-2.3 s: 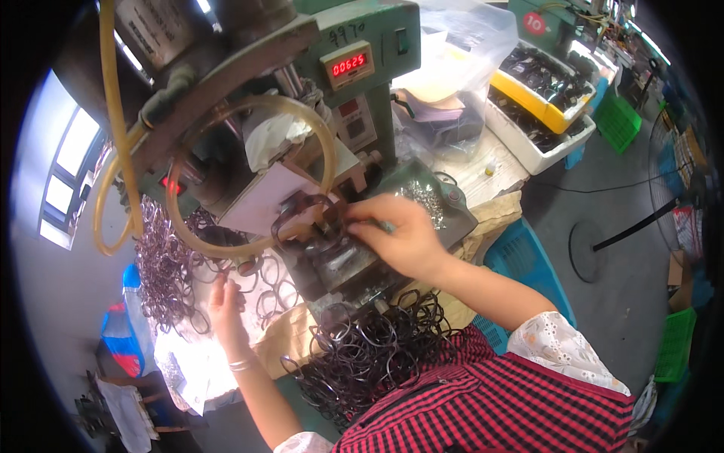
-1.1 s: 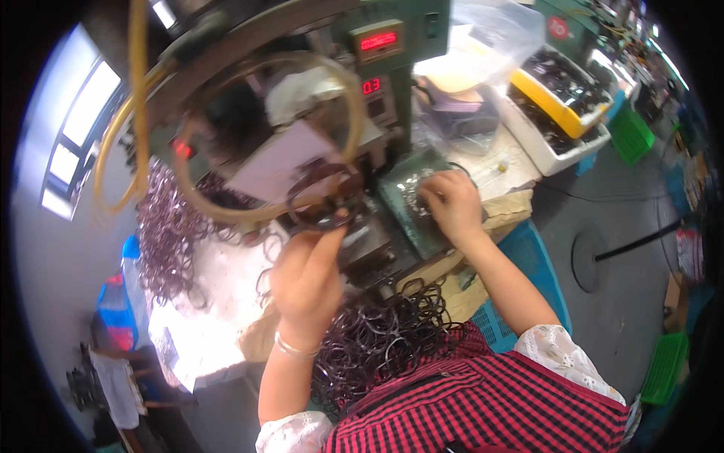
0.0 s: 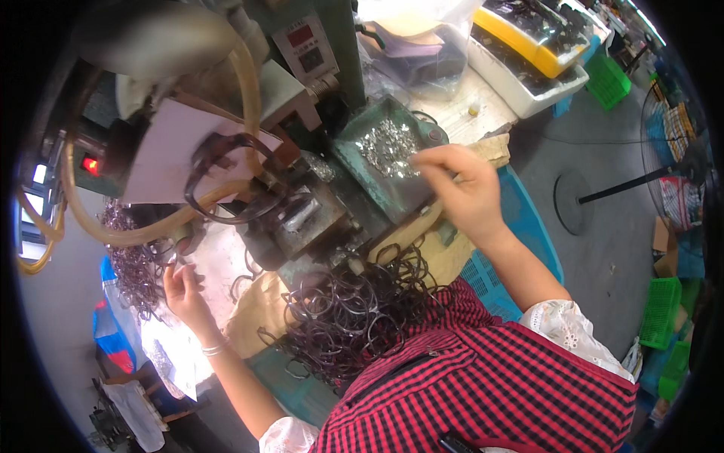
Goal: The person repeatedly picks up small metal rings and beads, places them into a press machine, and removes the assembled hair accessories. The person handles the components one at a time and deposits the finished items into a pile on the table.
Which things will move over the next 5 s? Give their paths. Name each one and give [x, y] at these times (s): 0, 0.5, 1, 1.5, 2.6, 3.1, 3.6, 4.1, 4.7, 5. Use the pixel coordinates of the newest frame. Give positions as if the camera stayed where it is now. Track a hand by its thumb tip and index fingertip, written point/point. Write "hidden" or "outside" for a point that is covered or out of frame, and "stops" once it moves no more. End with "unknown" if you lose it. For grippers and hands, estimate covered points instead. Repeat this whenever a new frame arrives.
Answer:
dark eyeglass frame: hidden [206, 247] [247, 207] [276, 172] [295, 168] [266, 177] hidden hidden hidden hidden
dark eyeglass frame: hidden hidden hidden hidden hidden [203, 257] [169, 312] [267, 183] [251, 178] [251, 178]
left hand: [186, 267]/[180, 258] [191, 259]/[179, 246] [256, 251]/[260, 237] [270, 234]/[276, 217] [215, 256]/[212, 252] [195, 261]/[188, 251] [189, 319]/[168, 306] [276, 233]/[282, 214] [191, 244]/[184, 244] [230, 249]/[227, 249]
right hand: [424, 169]/[418, 161] [297, 197]/[288, 156] [390, 157]/[392, 142] [391, 144]/[392, 137] [422, 171]/[415, 162] [307, 185]/[301, 154] [364, 187]/[356, 161] [395, 141]/[396, 135] [389, 151]/[387, 143] [431, 159]/[430, 150]

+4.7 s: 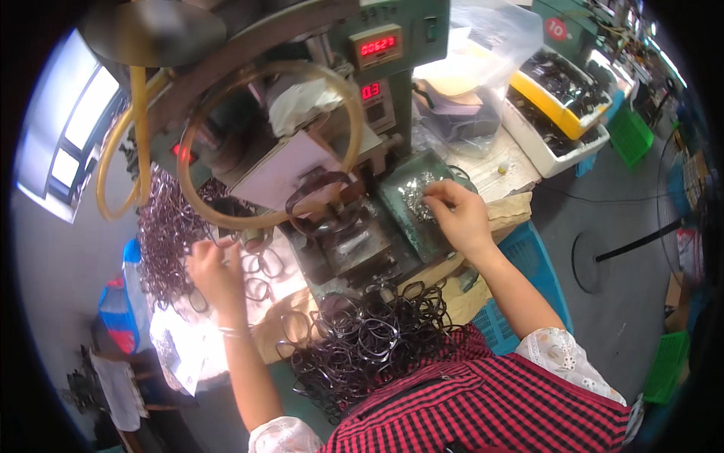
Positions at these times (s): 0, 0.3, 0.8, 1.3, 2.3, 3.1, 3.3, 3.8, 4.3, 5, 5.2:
dark eyeglass frame: hidden [258, 268] [248, 263] [234, 264] [314, 203] [314, 203] [314, 203] hidden hidden hidden hidden
dark eyeglass frame: hidden hidden hidden hidden hidden [219, 293] [230, 264] [235, 268] [315, 212] [340, 200] [340, 200]
left hand: [234, 249]/[227, 247] [265, 262]/[262, 262] [240, 266]/[234, 255] [217, 272]/[201, 261] [311, 287]/[304, 277] [204, 289]/[200, 276] [223, 269]/[213, 257] [215, 280]/[197, 267] [320, 251]/[329, 239] [236, 296]/[243, 297] [237, 246]/[238, 243]
right hand: [428, 199]/[427, 192] [463, 210]/[463, 203] [378, 212]/[372, 196] [349, 227]/[346, 188] [438, 193]/[439, 190] [469, 224]/[468, 216] [381, 214]/[375, 203] [353, 227]/[346, 193] [431, 207]/[433, 196] [455, 202]/[454, 194] [449, 201]/[446, 191]

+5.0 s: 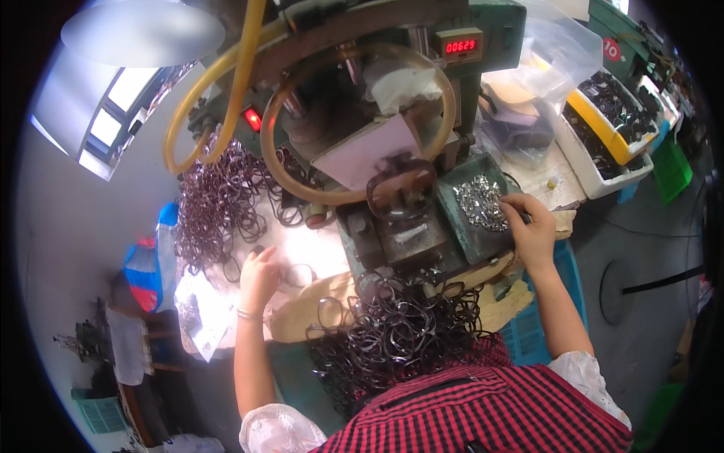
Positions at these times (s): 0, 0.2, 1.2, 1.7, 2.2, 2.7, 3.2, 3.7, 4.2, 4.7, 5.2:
dark eyeglass frame: hidden hidden [298, 237] [367, 206] [386, 187] [386, 189] [386, 189] [384, 203] hidden hidden hidden
dark eyeglass frame: hidden hidden hidden hidden hidden hidden [290, 227] [290, 237] [355, 230] [386, 189] [402, 185]
left hand: [274, 268]/[280, 270] [283, 219]/[284, 216] [280, 237]/[276, 223] [367, 246]/[381, 236] [380, 234]/[393, 221] [238, 218]/[237, 206] [287, 234]/[289, 230] [279, 237]/[270, 223] [356, 248]/[371, 238] [374, 237]/[391, 222] [304, 269]/[305, 256]
right hand: [507, 207]/[507, 199] [501, 205]/[500, 195] [415, 210]/[418, 180] [463, 200]/[466, 185] [493, 223]/[501, 213] [481, 196]/[480, 191] [519, 219]/[519, 212] [415, 209]/[421, 176] [460, 203]/[453, 176] [476, 213]/[483, 204] [482, 195]/[484, 191]

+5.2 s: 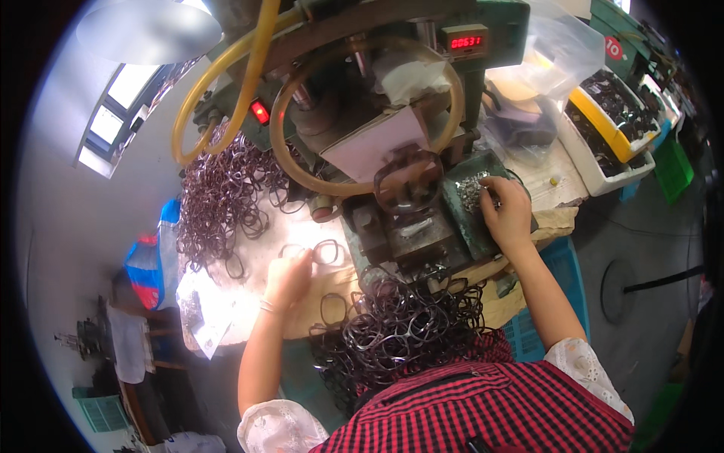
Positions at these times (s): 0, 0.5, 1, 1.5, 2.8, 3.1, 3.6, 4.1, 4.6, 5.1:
dark eyeglass frame: [408, 181] [408, 181] [380, 186] hidden hidden hidden hidden hidden hidden hidden
dark eyeglass frame: [313, 254] [319, 254] [292, 224] [294, 263] [432, 179] [432, 179] [403, 182] hidden hidden hidden
dark eyeglass frame: hidden hidden hidden hidden hidden hidden [284, 247] [274, 243] [397, 192] [415, 179]
left hand: [306, 268]/[307, 255] [311, 254]/[322, 252] [292, 232]/[292, 231] [306, 269]/[314, 260] [293, 139]/[271, 157] [300, 174]/[281, 176] [276, 243]/[278, 239] [251, 241]/[242, 229] [382, 231]/[395, 221] [411, 269]/[413, 240]
right hand: [484, 193]/[486, 188] [526, 215]/[526, 208] [421, 208]/[422, 184] [446, 216]/[442, 182] [492, 188]/[491, 180] [517, 210]/[516, 205] [435, 202]/[431, 187] [412, 220]/[416, 182] [478, 192]/[485, 187] [487, 190]/[485, 181]

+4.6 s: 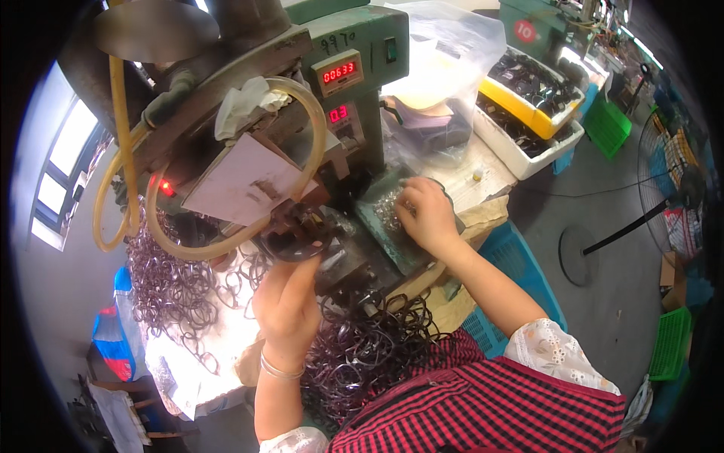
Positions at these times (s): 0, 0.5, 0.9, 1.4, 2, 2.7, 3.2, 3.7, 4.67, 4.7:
dark eyeglass frame: [294, 236] [308, 220] [308, 220] [308, 220] hidden hidden hidden hidden hidden hidden
dark eyeglass frame: hidden hidden hidden [213, 371] [237, 267] [293, 240] [314, 221] [338, 213] [295, 228] [294, 227]
left hand: [303, 269]/[312, 258] [340, 299]/[330, 273] [207, 351]/[206, 340] [219, 388]/[221, 391] [242, 271]/[237, 275] [301, 272]/[308, 263] [310, 269]/[317, 252] [226, 293]/[227, 285] [236, 291]/[226, 281] [232, 291]/[222, 281]
right hand: [400, 207]/[406, 201] [409, 204]/[406, 195] [410, 203]/[409, 196] [454, 214]/[450, 207] [331, 245]/[325, 214] [406, 221]/[410, 217] [391, 219]/[389, 208] [397, 203]/[401, 202] [342, 237]/[338, 217] [341, 240]/[336, 216]

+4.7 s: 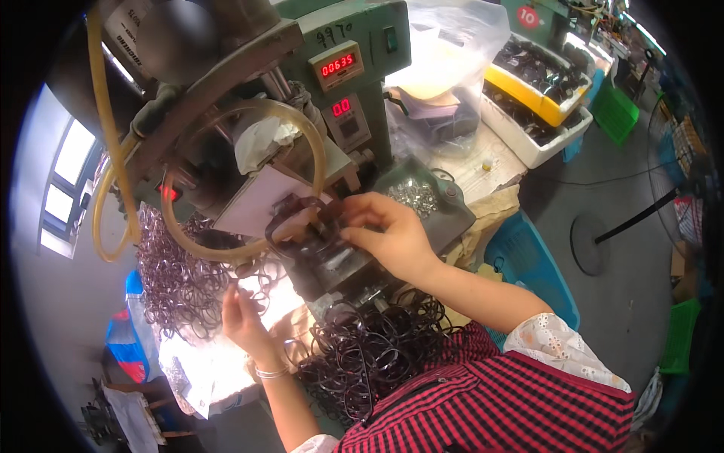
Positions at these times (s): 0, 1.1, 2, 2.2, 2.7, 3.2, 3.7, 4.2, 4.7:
dark eyeglass frame: [249, 287] [310, 225] [332, 212] [332, 212] [311, 222] hidden hidden hidden hidden
dark eyeglass frame: hidden hidden hidden [251, 306] [243, 289] [230, 292] [244, 302] [218, 327] [253, 332]
left hand: [243, 292]/[232, 283] [316, 271]/[321, 256] [250, 285]/[252, 287] [233, 298]/[237, 304] [226, 301]/[226, 286] [228, 299]/[222, 295] [235, 304]/[232, 298] [208, 339]/[207, 336] [261, 347]/[260, 341]
right hand: [349, 238]/[343, 213] [410, 196]/[413, 192] [478, 214]/[476, 207] [438, 229]/[433, 219] [346, 234]/[342, 208] [378, 246]/[369, 214] [321, 351]/[301, 335] [247, 317]/[235, 271] [384, 295]/[381, 276]

